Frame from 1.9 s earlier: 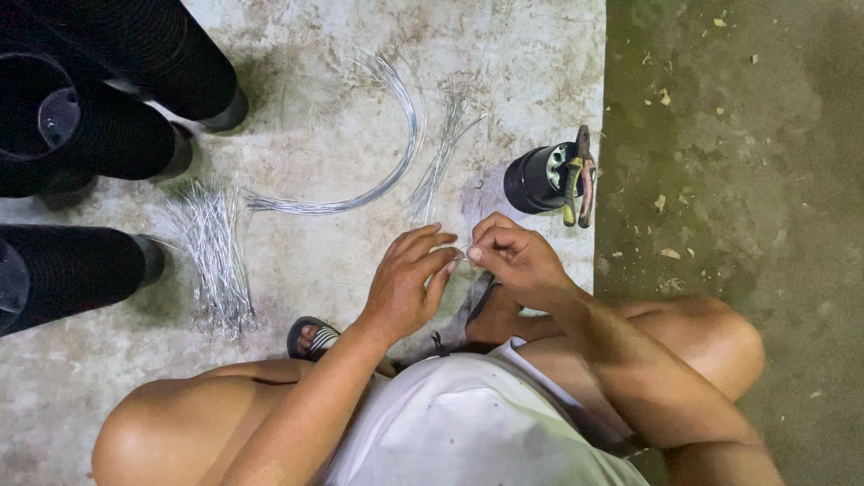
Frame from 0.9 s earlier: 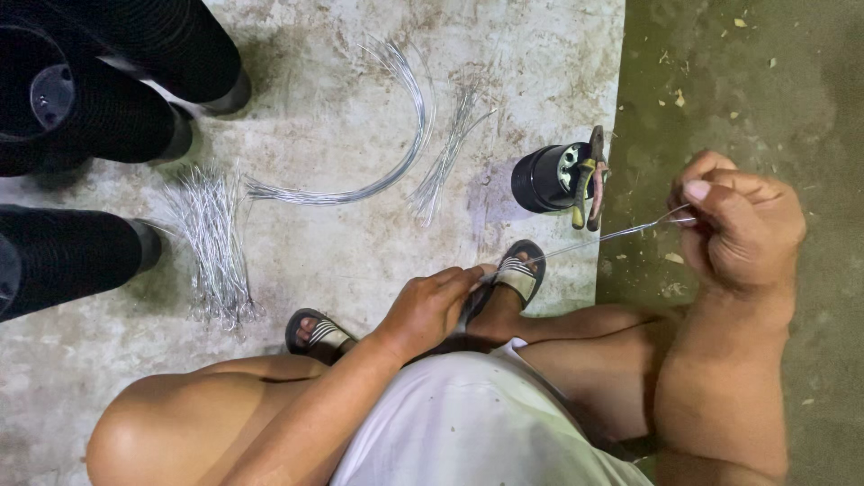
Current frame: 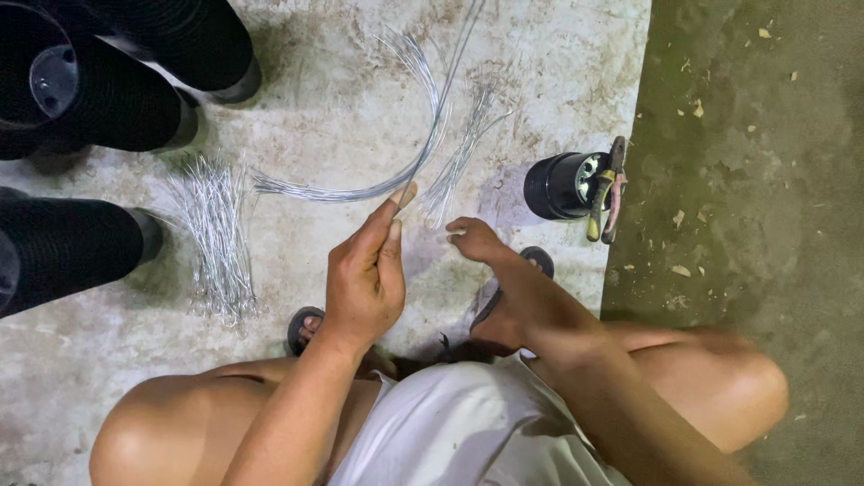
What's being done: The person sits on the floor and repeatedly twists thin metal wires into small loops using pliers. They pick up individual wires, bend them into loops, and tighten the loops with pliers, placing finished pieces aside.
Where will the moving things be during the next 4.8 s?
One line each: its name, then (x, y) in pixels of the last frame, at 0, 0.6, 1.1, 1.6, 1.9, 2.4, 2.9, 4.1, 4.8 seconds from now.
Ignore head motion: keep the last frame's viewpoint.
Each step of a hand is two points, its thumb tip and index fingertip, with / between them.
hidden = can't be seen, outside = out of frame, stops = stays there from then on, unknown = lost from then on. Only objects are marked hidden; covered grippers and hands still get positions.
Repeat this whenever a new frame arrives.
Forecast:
long folded silver wire: (440, 108) (381, 94) (383, 66) (403, 91) (422, 85) (429, 122) (435, 154) (408, 157) (383, 149)
short straight silver wire: (451, 200) (457, 207) (465, 215) (457, 221) (464, 210) (456, 174) (430, 178) (409, 172) (385, 163)
left hand: (395, 231)/(397, 197) (376, 214)/(383, 181) (365, 207)/(384, 186) (383, 216)/(407, 205) (389, 217)/(413, 207) (402, 224)/(427, 221) (409, 228)/(435, 214) (394, 223)/(423, 208) (382, 210)/(408, 211)
right hand: (444, 237)/(443, 227) (429, 307)/(427, 301) (452, 298)/(439, 298) (467, 281)/(456, 279) (477, 272)/(463, 268) (452, 251)/(434, 246) (421, 259)/(418, 260) (409, 271)/(413, 273) (403, 262)/(407, 265)

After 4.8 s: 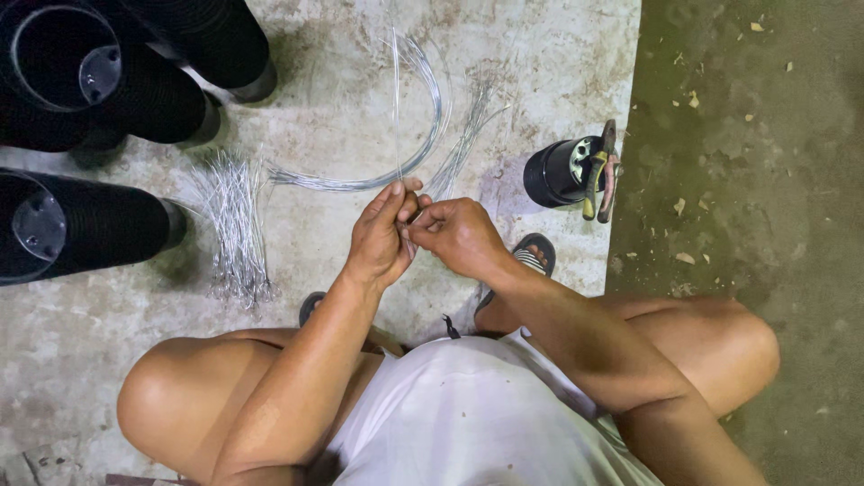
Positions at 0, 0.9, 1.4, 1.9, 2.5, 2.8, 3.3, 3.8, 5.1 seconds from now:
long folded silver wire: (397, 128) (503, 145) (498, 173) (391, 219) (378, 239) (382, 234) (386, 242) (385, 243) (395, 251)
short straight silver wire: (398, 142) (503, 145) (498, 173) hidden hidden hidden hidden hidden hidden
left hand: (395, 185)/(419, 187) (441, 225)/(439, 247) (441, 226)/(443, 223) (446, 211)/(450, 199) (452, 219)/(460, 192) (450, 222)/(455, 204) (451, 224)/(454, 211) (453, 226)/(456, 217) (452, 243)/(454, 238)
right hand: (414, 235)/(418, 239) (556, 87)/(549, 100) (541, 148)/(543, 151) (475, 194)/(477, 198) (471, 204)/(474, 209) (467, 209)/(470, 213) (482, 207)/(478, 207) (477, 215)/(474, 214) (466, 225)/(465, 232)

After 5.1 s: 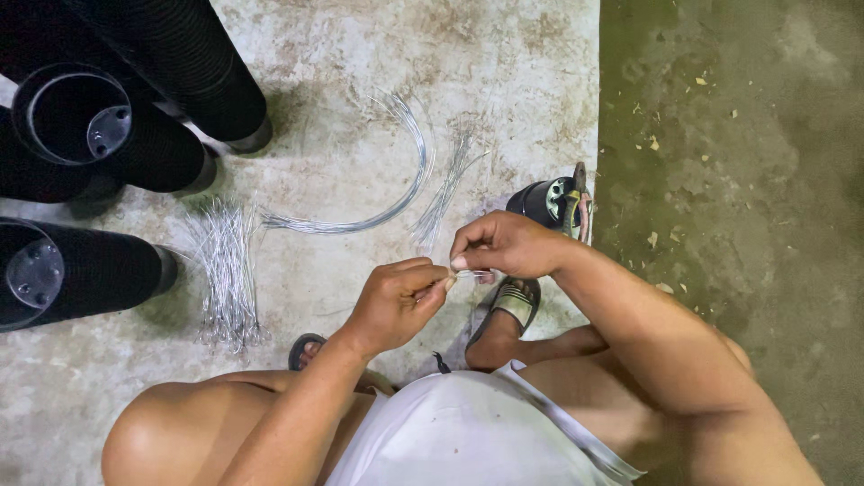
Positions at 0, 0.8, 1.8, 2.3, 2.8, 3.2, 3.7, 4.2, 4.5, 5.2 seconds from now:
long folded silver wire: (391, 294) (393, 291) (360, 290) (379, 294) (409, 300) (362, 290) (398, 300) (366, 305) (374, 300) (376, 295)
left hand: (446, 285)/(447, 280) (436, 262)/(439, 254) (430, 274)/(438, 259) (441, 282)/(447, 271) (444, 290)/(448, 281) (430, 288)/(441, 270) (442, 287)/(444, 279) (447, 294)/(445, 289) (453, 301)/(445, 300) (445, 293)/(445, 288)
right hand: (458, 267)/(457, 273) (456, 272)/(460, 269) (457, 272)/(450, 278) (462, 275)/(466, 271) (463, 283)/(455, 288) (460, 276)/(467, 284) (456, 287)/(455, 269) (466, 285)/(465, 283) (463, 285)/(467, 296) (468, 293)/(463, 275)

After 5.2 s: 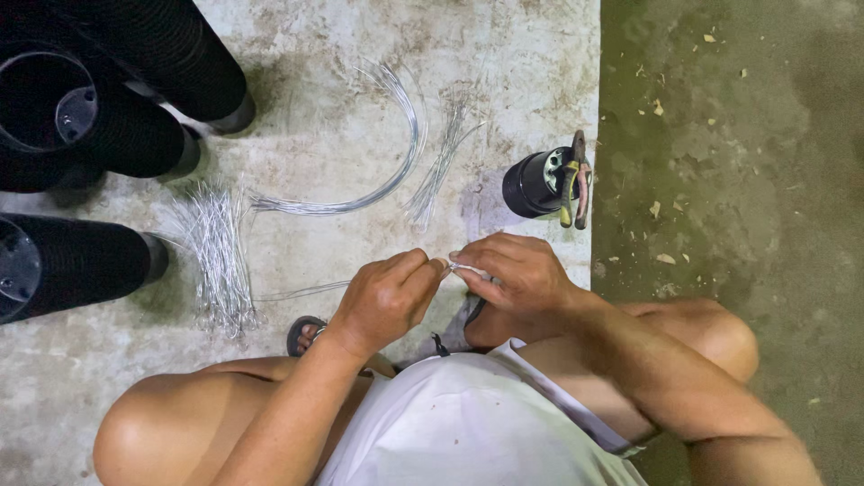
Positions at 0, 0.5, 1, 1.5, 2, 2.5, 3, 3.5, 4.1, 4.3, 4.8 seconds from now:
long folded silver wire: (365, 279) (365, 282) (366, 282) (372, 284) (380, 286) (445, 221) (465, 155) (522, 140) (476, 132) (446, 148) (445, 152)
pliers with yellow and pink handles: (576, 177) (576, 177) (576, 177) (576, 177) (576, 177) (576, 177) (576, 177) (574, 174) (554, 167) (475, 217) (392, 282)
left hand: (436, 276)/(437, 270) (438, 291)/(448, 275) (443, 296)/(452, 280) (450, 305)/(461, 290) (466, 298)/(460, 295) (445, 263)/(438, 236) (446, 260)/(446, 246) (416, 249)/(421, 226) (374, 239)/(374, 221) (364, 241)/(364, 220) (366, 250)/(367, 221)
right hand: (460, 275)/(454, 257) (469, 285)/(465, 270) (468, 284)/(463, 288) (479, 293)/(480, 302) (486, 289)/(483, 281) (469, 243)/(464, 243) (469, 227)/(466, 229) (550, 218)/(591, 199) (538, 198)/(540, 197) (480, 238)/(473, 230) (432, 303)/(421, 289)

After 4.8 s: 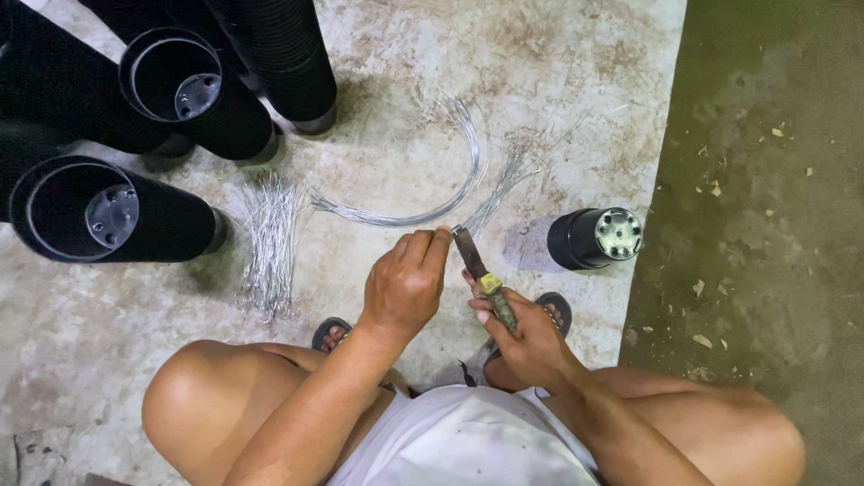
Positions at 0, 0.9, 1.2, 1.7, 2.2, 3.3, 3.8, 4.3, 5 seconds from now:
long folded silver wire: (529, 177) (522, 182) (525, 178) (528, 175) (532, 180) (527, 171) (535, 188) (536, 192) (557, 185)
pliers with yellow and pink handles: (487, 283) (496, 284) (498, 286) (497, 286) (497, 285) (498, 289) (504, 290) stops
left hand: (436, 254)/(443, 227) (439, 256)/(449, 232) (439, 258)/(450, 232) (437, 258)/(449, 230) (436, 261)/(446, 233) (451, 252)/(450, 252) (456, 249)/(458, 250) (458, 252)/(462, 259) (457, 249)/(467, 262)
right hand: (481, 316)/(472, 301) (493, 316)/(485, 291) (492, 316)/(486, 301) (489, 319)/(481, 307) (490, 314)/(490, 308) (491, 318)/(491, 311) (493, 322)/(478, 305) (495, 319)/(483, 287) (496, 319)/(484, 305)

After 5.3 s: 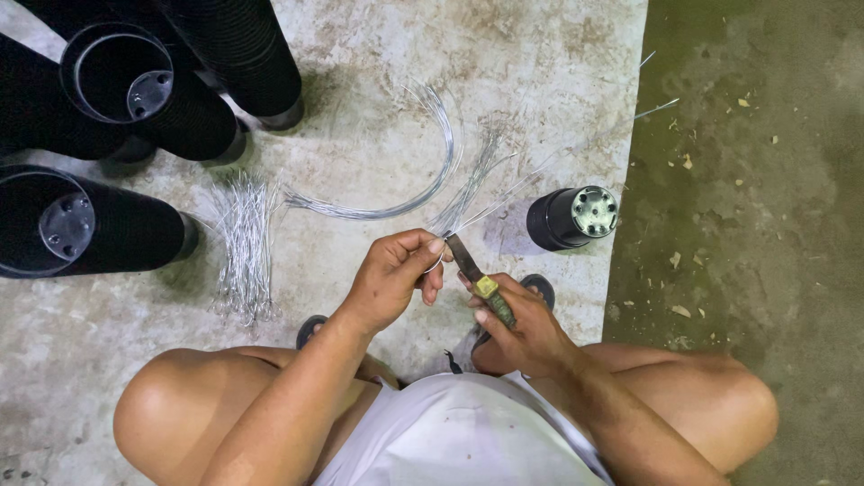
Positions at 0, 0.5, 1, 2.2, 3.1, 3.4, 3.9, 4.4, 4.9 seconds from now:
long folded silver wire: (533, 175) (539, 153) (536, 162) (548, 173) (561, 188) (550, 190) (544, 182) (489, 225) (237, 247)
pliers with yellow and pink handles: (483, 285) (483, 288) (482, 287) (598, 203) (598, 216) stops
left hand: (436, 244)/(448, 261) (433, 247)/(443, 260) (434, 247)/(449, 260) (453, 258)/(462, 246) (448, 259)/(460, 255) (443, 258)/(451, 256) (440, 264)/(442, 262) (460, 279)/(445, 237) (443, 289)/(430, 241)
right hand: (479, 315)/(471, 301) (480, 317)/(468, 297) (478, 314)/(468, 300) (580, 222)/(603, 222) (458, 244)/(452, 247) (464, 239)/(452, 248) (509, 203)/(490, 212) (490, 223)/(483, 227) (283, 244)/(300, 232)

